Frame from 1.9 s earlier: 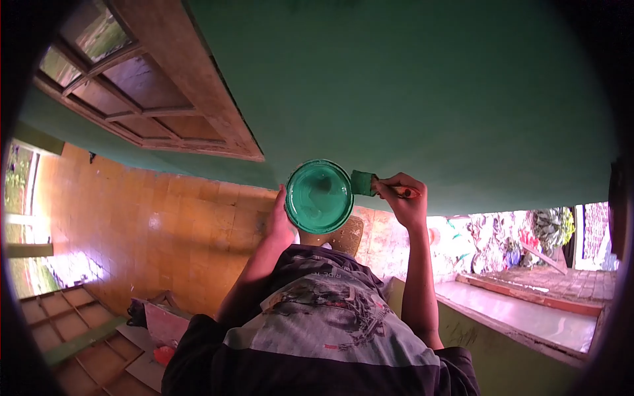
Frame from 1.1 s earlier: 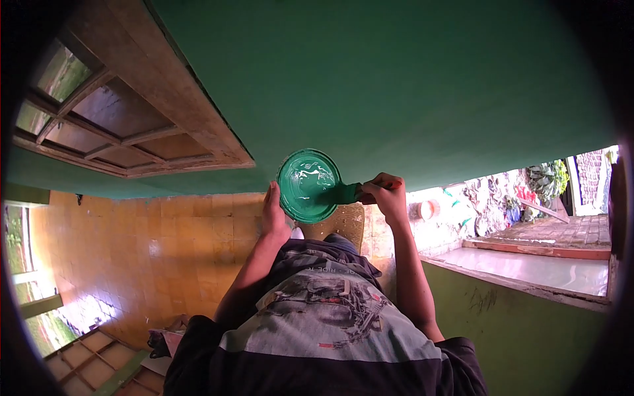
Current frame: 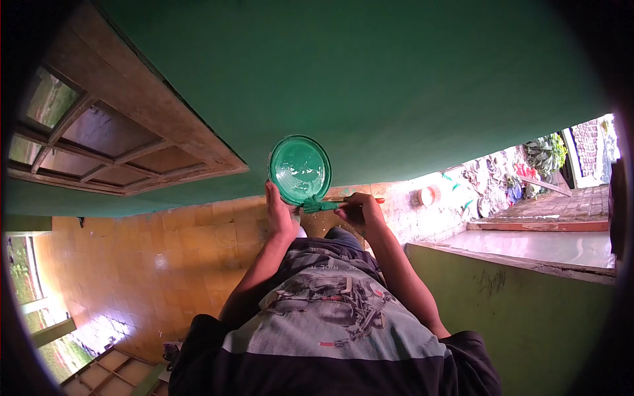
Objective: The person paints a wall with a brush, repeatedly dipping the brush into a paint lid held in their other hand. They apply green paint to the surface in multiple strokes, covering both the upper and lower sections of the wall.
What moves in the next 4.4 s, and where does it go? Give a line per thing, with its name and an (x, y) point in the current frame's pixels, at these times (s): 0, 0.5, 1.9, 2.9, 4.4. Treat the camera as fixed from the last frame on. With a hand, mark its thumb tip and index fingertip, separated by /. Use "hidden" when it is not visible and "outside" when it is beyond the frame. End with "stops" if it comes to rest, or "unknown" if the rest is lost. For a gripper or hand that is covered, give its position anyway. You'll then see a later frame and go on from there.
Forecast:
round green paint lid: (300, 170) (300, 173) (313, 175) (310, 177) (322, 188)
paintbrush with orange handle: (339, 204) (349, 202) (317, 200) (334, 205) hidden
left hand: (267, 184)/(277, 173) (266, 182)/(279, 173) (278, 178)/(298, 172) (271, 173)/(292, 168) (281, 171)/(308, 169)
right hand: (352, 196)/(343, 202) (362, 195)/(354, 198) (314, 200)/(318, 198) (344, 213)/(341, 209) unknown

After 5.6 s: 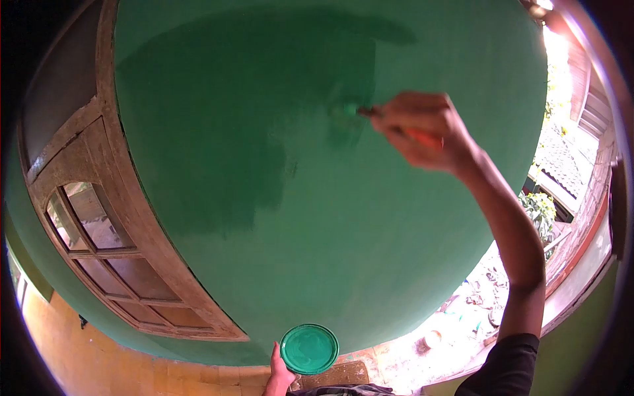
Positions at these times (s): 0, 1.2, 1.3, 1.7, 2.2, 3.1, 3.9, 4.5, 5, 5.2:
round green paint lid: (309, 348) (311, 349) (310, 350) (306, 347) (304, 345) (310, 343) (306, 345) (301, 348) (294, 354) (294, 359)
paintbrush with orange handle: (378, 116) (337, 171) (334, 209) (351, 65) (383, 29) (337, 99) (294, 168) (286, 156) (309, 99) (295, 189)
left hand: (273, 344)/(293, 340) (276, 344)/(294, 338) (276, 344)/(294, 339) (273, 342)/(291, 336) (271, 341)/(288, 335) (277, 338)/(294, 333) (273, 340)/(290, 333) (268, 343)/(284, 338) (260, 347)/(279, 342) (261, 348)/(279, 346)
right hand: (390, 127)/(384, 125) (354, 190)/(352, 187) (353, 219)/(344, 218) (357, 77)/(344, 75) (385, 35)/(392, 35) (357, 112)/(360, 114) (312, 180)/(296, 179) (303, 167)/(289, 168) (320, 123)/(310, 119) (314, 206)/(301, 202)

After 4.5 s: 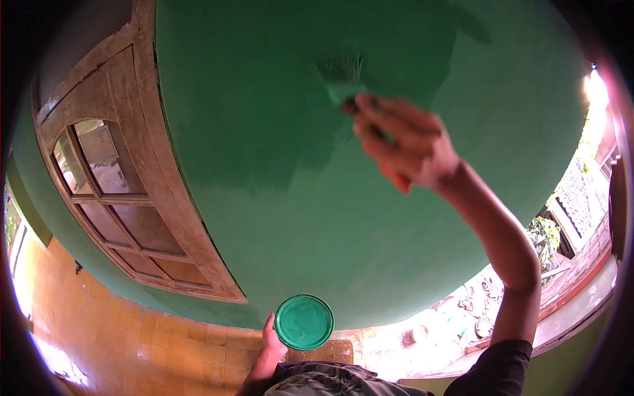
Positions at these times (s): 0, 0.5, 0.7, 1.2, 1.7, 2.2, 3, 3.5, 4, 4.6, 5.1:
round green paint lid: (304, 322) (295, 327) (294, 333) (289, 335) (290, 334) (289, 333) (293, 328) (297, 328) (302, 330) (302, 330) (293, 318)
paintbrush with orange handle: (361, 116) (408, 63) (360, 154) (428, 94) (441, 108) (389, 155) (364, 97) (405, 70) (369, 188) (337, 224) (318, 282)
left hand: (271, 313)/(288, 309) (262, 315)/(282, 312) (263, 317)/(281, 317) (260, 318)/(278, 319) (261, 317)/(279, 318) (259, 315)/(278, 316) (264, 311)/(282, 312) (268, 311)/(286, 312) (275, 311)/(293, 313) (274, 310)/(292, 312) (262, 300)/(284, 300)
right hand: (374, 133)/(365, 129) (410, 92)/(408, 83) (375, 178)/(367, 170) (434, 109)/(427, 103) (443, 119)/(439, 118) (390, 167)/(388, 169) (374, 126)/(368, 114) (417, 83)/(408, 76) (385, 188)/(378, 190) (348, 236)/(343, 235) (322, 286)/(319, 282)

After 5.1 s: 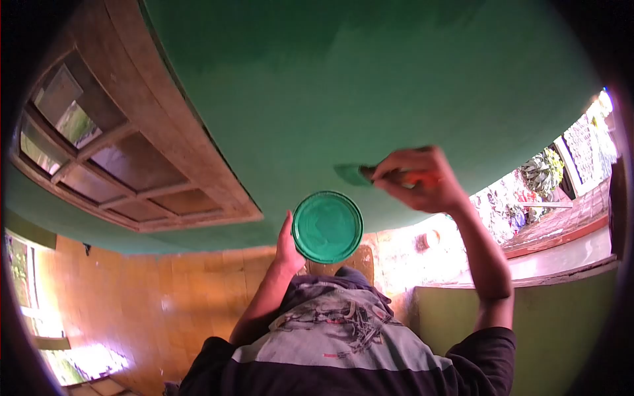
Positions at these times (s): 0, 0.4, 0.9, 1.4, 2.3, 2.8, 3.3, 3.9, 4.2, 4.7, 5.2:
round green paint lid: (328, 228) (325, 234) (325, 236) (324, 232) (327, 233) (334, 236) (328, 236) (323, 239) (322, 241) (323, 239) (329, 240)
paintbrush with orange handle: (378, 175) (340, 222) (339, 234) (363, 227) (366, 214) (419, 104) (437, 2) (440, 21) (393, 100) (446, 66) (498, 49)
left hand: (288, 211)/(314, 207) (292, 218)/(313, 217) (292, 223)/(314, 221) (290, 221)/(310, 218) (290, 223)/(312, 221) (299, 223)/(320, 221) (292, 224)/(313, 221) (288, 226)/(310, 223) (288, 229)/(309, 226) (290, 225)/(310, 224) (295, 225)/(316, 223)
right hand: (383, 180)/(381, 175) (346, 226)/(343, 223) (343, 231)/(344, 228) (361, 229)/(361, 225) (369, 213)/(369, 210) (425, 120)/(423, 108) (443, 26)/(451, 9) (440, 43)/(435, 24) (404, 110)/(397, 95) (454, 78)/(446, 68) (499, 62)/(497, 53)

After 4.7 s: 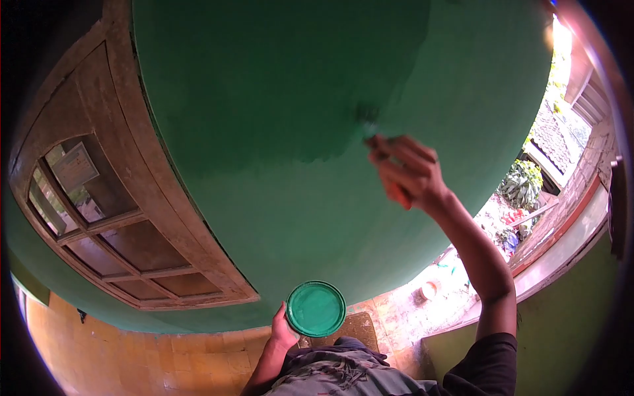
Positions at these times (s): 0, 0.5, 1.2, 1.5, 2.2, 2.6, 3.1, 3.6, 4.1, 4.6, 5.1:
paintbrush with orange handle: (378, 150) (417, 120) (381, 167) (397, 149) (461, 92) (407, 143) (401, 140) (383, 120) (389, 68) (441, 114) (403, 152)
right hand: (388, 157)/(377, 154) (421, 129)/(415, 125) (387, 179)/(379, 177) (400, 160)/(395, 155) (456, 105)/(454, 101) (413, 152)/(410, 150) (408, 144)/(407, 145) (389, 130)/(382, 129) (397, 87)/(391, 81) (439, 125)/(437, 121) (406, 160)/(403, 159)

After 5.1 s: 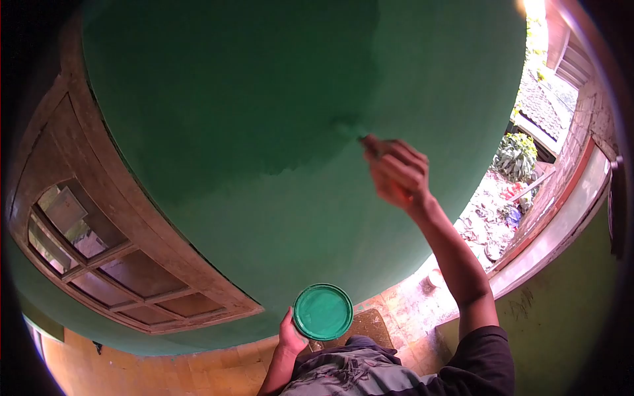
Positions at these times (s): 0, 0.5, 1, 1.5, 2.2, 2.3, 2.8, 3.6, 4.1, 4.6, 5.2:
round green paint lid: (323, 312) (335, 305) (351, 301) (353, 302) (361, 295) (363, 296) (369, 297) stops
paintbrush with orange handle: (371, 148) (393, 126) (398, 143) (401, 85) (418, 79) (424, 29) (425, 31) outside outside outside outside
left hand: (290, 306)/(307, 301) (302, 301)/(319, 296) (320, 300)/(337, 293) (322, 301)/(337, 294) (328, 297)/(344, 289) unknown
right hand: (377, 155)/(371, 155) (398, 136)/(395, 133) (411, 140)/(406, 142) (410, 92)/(403, 92) (426, 85)/(423, 83) (428, 41)/(427, 38) (433, 45)/(428, 41) outside outside outside outside

